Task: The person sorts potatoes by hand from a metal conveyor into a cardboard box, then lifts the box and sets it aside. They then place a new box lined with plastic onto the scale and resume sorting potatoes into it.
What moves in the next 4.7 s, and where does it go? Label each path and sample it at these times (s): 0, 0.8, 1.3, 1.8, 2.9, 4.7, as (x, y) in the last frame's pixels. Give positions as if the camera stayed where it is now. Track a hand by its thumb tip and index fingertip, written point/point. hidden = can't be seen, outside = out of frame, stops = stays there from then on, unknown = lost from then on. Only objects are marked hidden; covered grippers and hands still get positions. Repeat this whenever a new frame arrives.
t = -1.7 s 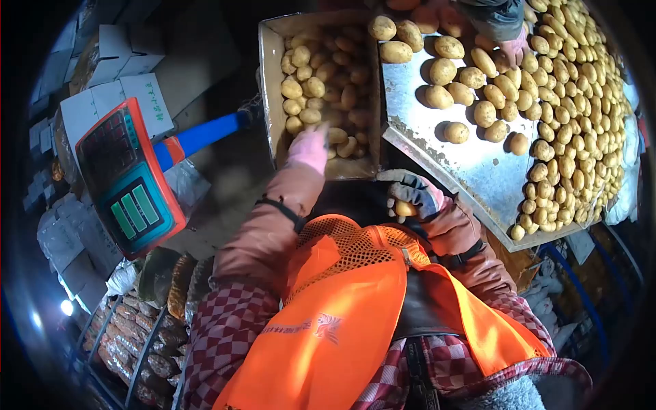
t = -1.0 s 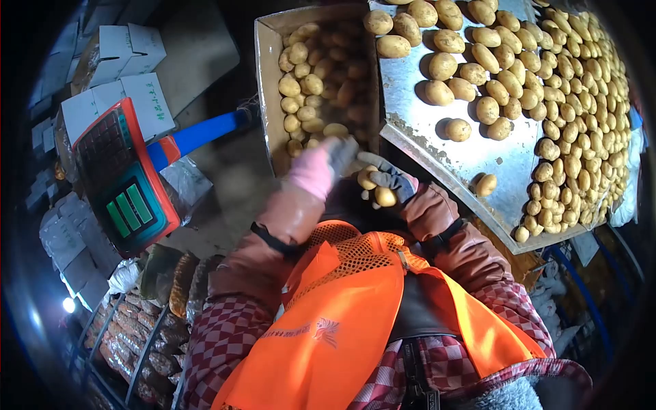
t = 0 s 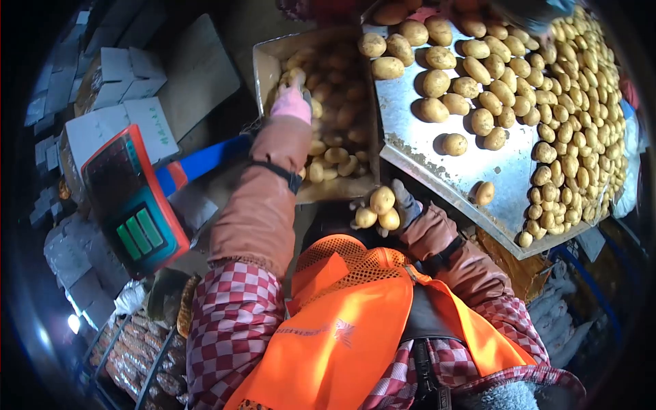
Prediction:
handful of round potatoes: (379, 209) (398, 219) (401, 216) (398, 218) (471, 193) (463, 187)
left hand: (307, 95)/(299, 76) (319, 90)/(322, 79) (301, 92)/(292, 80) (302, 137)/(285, 116) (319, 112)/(318, 102) (308, 170)/(300, 167)
right hand: (404, 179)/(361, 200) (416, 191)/(377, 213) (423, 192)/(383, 211) (419, 199)/(403, 207) (451, 204)/(455, 183) (469, 182)/(454, 162)

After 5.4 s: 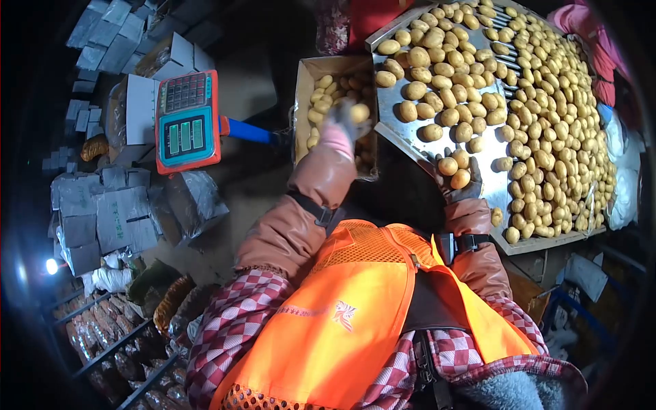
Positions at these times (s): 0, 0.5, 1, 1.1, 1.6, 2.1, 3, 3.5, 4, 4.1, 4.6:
handful of round potatoes: (455, 169) (469, 177) (468, 176) (467, 178) (475, 182) (490, 280) hidden hidden hidden hidden hidden
oval yellow potato: hidden hidden hidden hidden hidden hidden hidden (308, 139) (342, 151) (373, 161) (466, 133)
left hand: (341, 104)/(344, 103) (320, 131)/(313, 127) (328, 104)/(321, 100) (337, 88)/(335, 89) (412, 87)/(387, 76) (409, 92)/(391, 68) (284, 153)/(272, 144) (316, 145)/(314, 139) (339, 140)/(342, 141) (349, 143)/(349, 146) (278, 158)/(274, 162)
right hand: (481, 176)/(461, 164) (454, 188)/(460, 175) (472, 171)/(465, 159) (486, 175)/(472, 160) (500, 188)/(488, 168) (506, 279)/(504, 269) (452, 148)/(448, 139) (436, 180)/(432, 175) (400, 164)/(390, 164) (390, 154)/(378, 156) (471, 121)/(451, 120)

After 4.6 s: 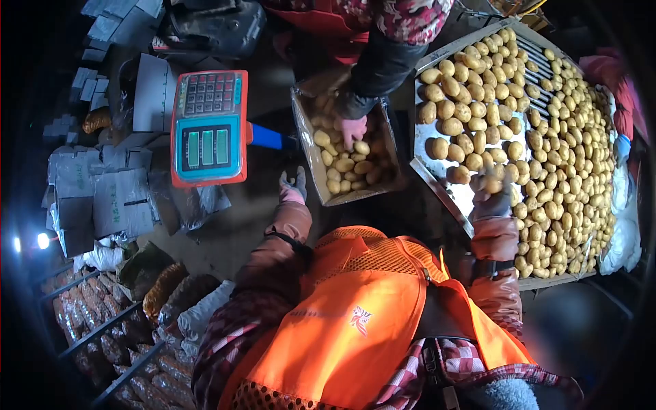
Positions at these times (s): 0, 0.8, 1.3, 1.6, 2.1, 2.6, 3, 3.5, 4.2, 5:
cardboard box of potatoes: (348, 138) (348, 137) (347, 136) (343, 135) (347, 128) (342, 141) (329, 142) (329, 142) hidden hidden
left hand: (296, 169)/(290, 170) (313, 169)/(312, 167) (322, 178)/(314, 173) (312, 176)/(315, 170) (353, 193)/(356, 176) (327, 176)/(324, 173) (223, 228)/(228, 221) (196, 253)/(197, 253) (177, 262)/(179, 264) (161, 244)/(162, 240)
right hand: (501, 172)/(482, 166) (421, 198)/(409, 197) (409, 197)/(402, 193) (375, 180)/(372, 175) (382, 180)/(381, 169) (396, 191)/(395, 185) (322, 204)/(323, 197) (240, 203)/(242, 198) (176, 207)/(180, 207) (194, 202)/(200, 198)

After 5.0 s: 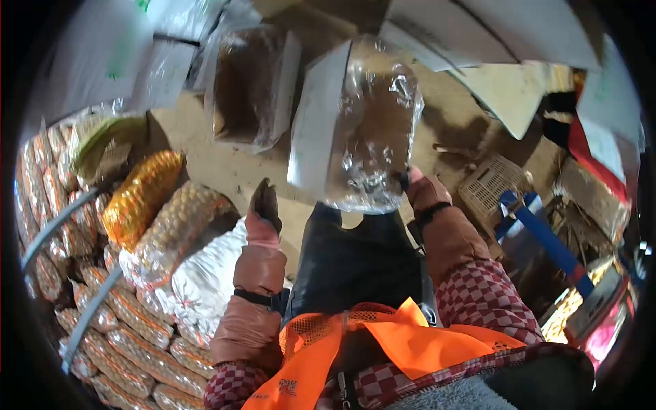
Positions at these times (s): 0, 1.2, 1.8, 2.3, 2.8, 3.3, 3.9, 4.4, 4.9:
plastic-lined cardboard box: (357, 128) (462, 305) (533, 254) (545, 248) (558, 272) (562, 271) (552, 265) (547, 259) (554, 281)
handful of large potatoes: hidden hidden hidden hidden hidden hidden hidden (586, 289) (565, 322)
left hand: (264, 195)/(262, 181) (436, 297)/(435, 286) (515, 274)/(513, 266) (541, 265)/(541, 256) (569, 283)/(575, 273) (577, 261)/(581, 256) (576, 254)/(584, 242) (574, 248)/(585, 238) (590, 272)/(593, 261)
right hand: (377, 154)/(382, 151) (447, 359)/(447, 356) (486, 355)/(488, 353) (521, 348)/(524, 344) (540, 337)/(544, 340) (553, 322)/(558, 317) (573, 299)/(579, 291) (583, 294)/(583, 289) (568, 320)/(570, 316)

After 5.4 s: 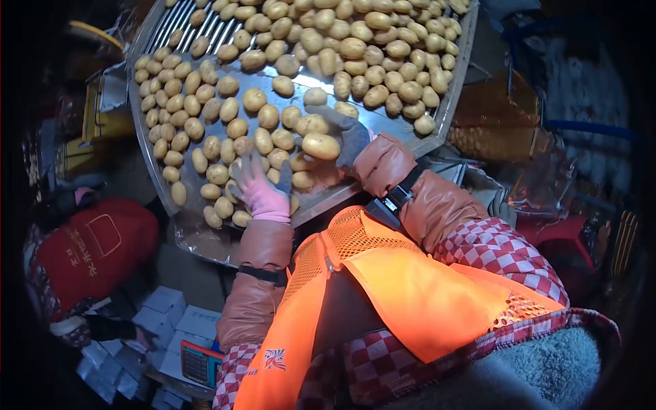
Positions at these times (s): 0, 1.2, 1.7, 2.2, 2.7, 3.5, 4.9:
handful of large potatoes: (317, 137) (317, 170) (356, 152) (335, 126) (281, 165) (335, 153) (333, 149)
left hand: (286, 168)/(256, 148) (249, 210)/(235, 200) (230, 203)/(219, 193) (243, 182)/(230, 168) (250, 196)/(236, 182) (253, 152)/(242, 133) (257, 175)/(238, 162)
right hand: (319, 130)/(308, 111) (304, 172)/(303, 153) (347, 151)/(346, 128) (322, 126)/(317, 101) (274, 172)/(263, 147) (331, 133)/(321, 140) (351, 133)/(335, 134)

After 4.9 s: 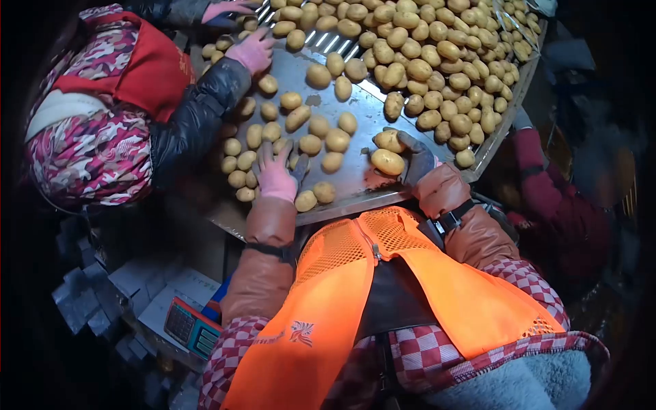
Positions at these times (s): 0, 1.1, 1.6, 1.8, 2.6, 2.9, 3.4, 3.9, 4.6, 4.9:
handful of large potatoes: (388, 153) (411, 148) (464, 157) (481, 162) (463, 139) (413, 140) (440, 143) (498, 163) (515, 181) (513, 186)
left hand: (305, 160)/(289, 142) (354, 128)/(340, 111) (420, 99)/(418, 65) (391, 125)/(385, 101) (318, 155)/(301, 140) (364, 101)/(370, 79) (383, 109)/(378, 101) (491, 97)/(487, 89) (409, 104)/(410, 89) (466, 115)/(479, 102)
right hand: (410, 141)/(392, 139) (423, 123)/(395, 134) (484, 141)/(459, 137) (499, 154)/(480, 145) (466, 117)/(463, 113) (416, 121)/(405, 128) (451, 122)/(433, 123) (518, 158)/(488, 150) (530, 184)/(521, 178) (528, 188)/(516, 179)

